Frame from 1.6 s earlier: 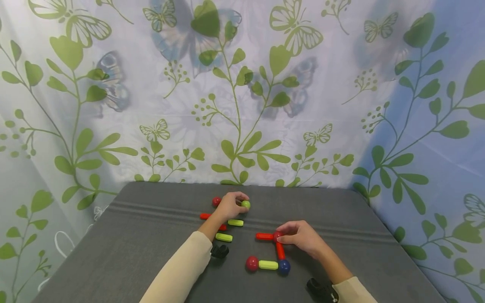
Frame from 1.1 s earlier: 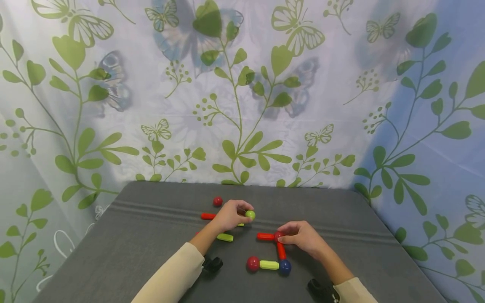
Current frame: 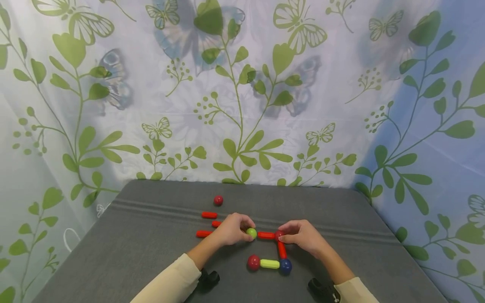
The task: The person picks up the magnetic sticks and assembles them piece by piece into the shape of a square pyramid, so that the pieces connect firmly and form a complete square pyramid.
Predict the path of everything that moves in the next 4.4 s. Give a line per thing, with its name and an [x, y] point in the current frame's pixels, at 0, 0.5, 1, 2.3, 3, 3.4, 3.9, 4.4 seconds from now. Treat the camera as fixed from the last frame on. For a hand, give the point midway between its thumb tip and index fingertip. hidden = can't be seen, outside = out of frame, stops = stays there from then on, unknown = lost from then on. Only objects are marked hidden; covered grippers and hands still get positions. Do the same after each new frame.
red magnetic stick: [205, 234] [205, 234] hidden [206, 232] [215, 235] [223, 235] [234, 238] [246, 243]
left hand: [257, 236] [254, 237] [230, 233] [212, 235] [220, 237] [228, 237] [241, 237] [251, 240]

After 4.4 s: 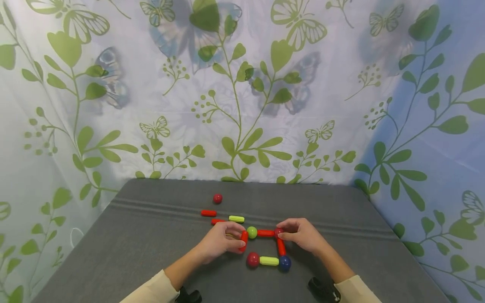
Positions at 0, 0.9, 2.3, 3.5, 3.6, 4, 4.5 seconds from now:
red magnetic stick: [243, 242] [251, 244] stops
left hand: [249, 239] [254, 243] [237, 236] [233, 238] stops

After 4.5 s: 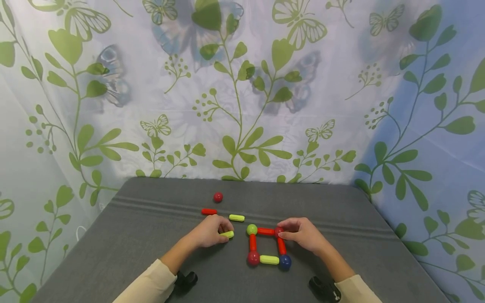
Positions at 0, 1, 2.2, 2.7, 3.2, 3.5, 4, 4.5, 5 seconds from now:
green magnetic ball: [252, 230] [252, 230] [253, 230] [248, 233] [243, 242] stops
red magnetic stick: [252, 243] [252, 243] [252, 243] [251, 246] [254, 254] stops
lime green magnetic stick: [227, 235] [252, 243] [256, 249] [257, 251] [266, 254] stops
left hand: [234, 239] [257, 243] [257, 232] [254, 235] [249, 243] [249, 243] [233, 225] [227, 221] [226, 224]
right hand: [281, 232] [282, 232] [283, 231] [286, 246] stops

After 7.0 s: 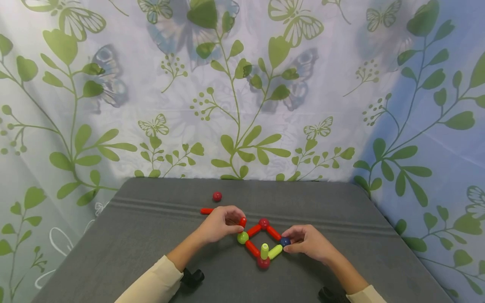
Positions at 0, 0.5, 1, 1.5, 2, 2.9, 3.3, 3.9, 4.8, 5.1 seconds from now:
green magnetic ball: [242, 237] [242, 237] [244, 238] [245, 242] [255, 254] [262, 258] stops
red magnetic stick: [252, 249] [252, 249] [254, 249] [259, 249] [269, 248] [274, 246] stops
lime green magnetic stick: [264, 251] [264, 251] [267, 248] [274, 245] [282, 236] [283, 230] stops
red magnetic stick: [242, 224] [244, 226] [243, 228] [244, 233] [255, 244] [263, 248] stops
left hand: [247, 227] [249, 229] [248, 239] [248, 245] [257, 257] [252, 234] [243, 218] [243, 215] [243, 218] [243, 219]
right hand: [287, 245] [287, 245] [287, 239] [278, 258] [282, 246] [284, 240] stops

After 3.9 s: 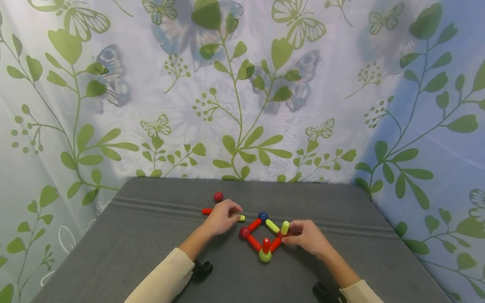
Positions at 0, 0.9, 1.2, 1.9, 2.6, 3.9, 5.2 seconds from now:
green magnetic ball: [265, 256] [265, 256] [265, 256] [265, 256] [265, 256] [265, 256] [278, 238]
red magnetic stick: [276, 244] [276, 244] [276, 244] [276, 244] [276, 244] [276, 244] [269, 227]
lime green magnetic stick: [285, 228] [285, 228] [285, 228] [285, 228] [285, 228] [285, 228] [265, 209]
red magnetic stick: [266, 246] [266, 246] [266, 246] [266, 246] [266, 246] [266, 246] [280, 230]
lime green magnetic stick: [240, 218] [238, 217] [238, 217] [238, 218] [241, 218] [246, 223] [255, 239]
left hand: [244, 216] [245, 219] [244, 220] [245, 221] [246, 220] [251, 229] [254, 252]

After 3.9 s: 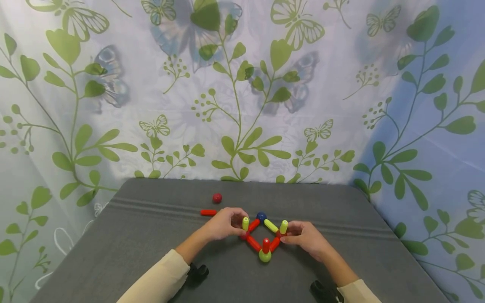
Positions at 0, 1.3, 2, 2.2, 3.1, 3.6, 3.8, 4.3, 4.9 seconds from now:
green magnetic ball: [264, 256] [277, 238] [276, 235] stops
red magnetic stick: [275, 244] [268, 228] [266, 225] stops
lime green magnetic stick: [283, 227] [264, 209] [259, 208] stops
red magnetic stick: [266, 246] [279, 231] [278, 226] stops
lime green magnetic stick: [246, 224] [254, 239] stops
left hand: [250, 229] [253, 252] [253, 254] [248, 248] [218, 212] [216, 214] [216, 215] [215, 215] [223, 216]

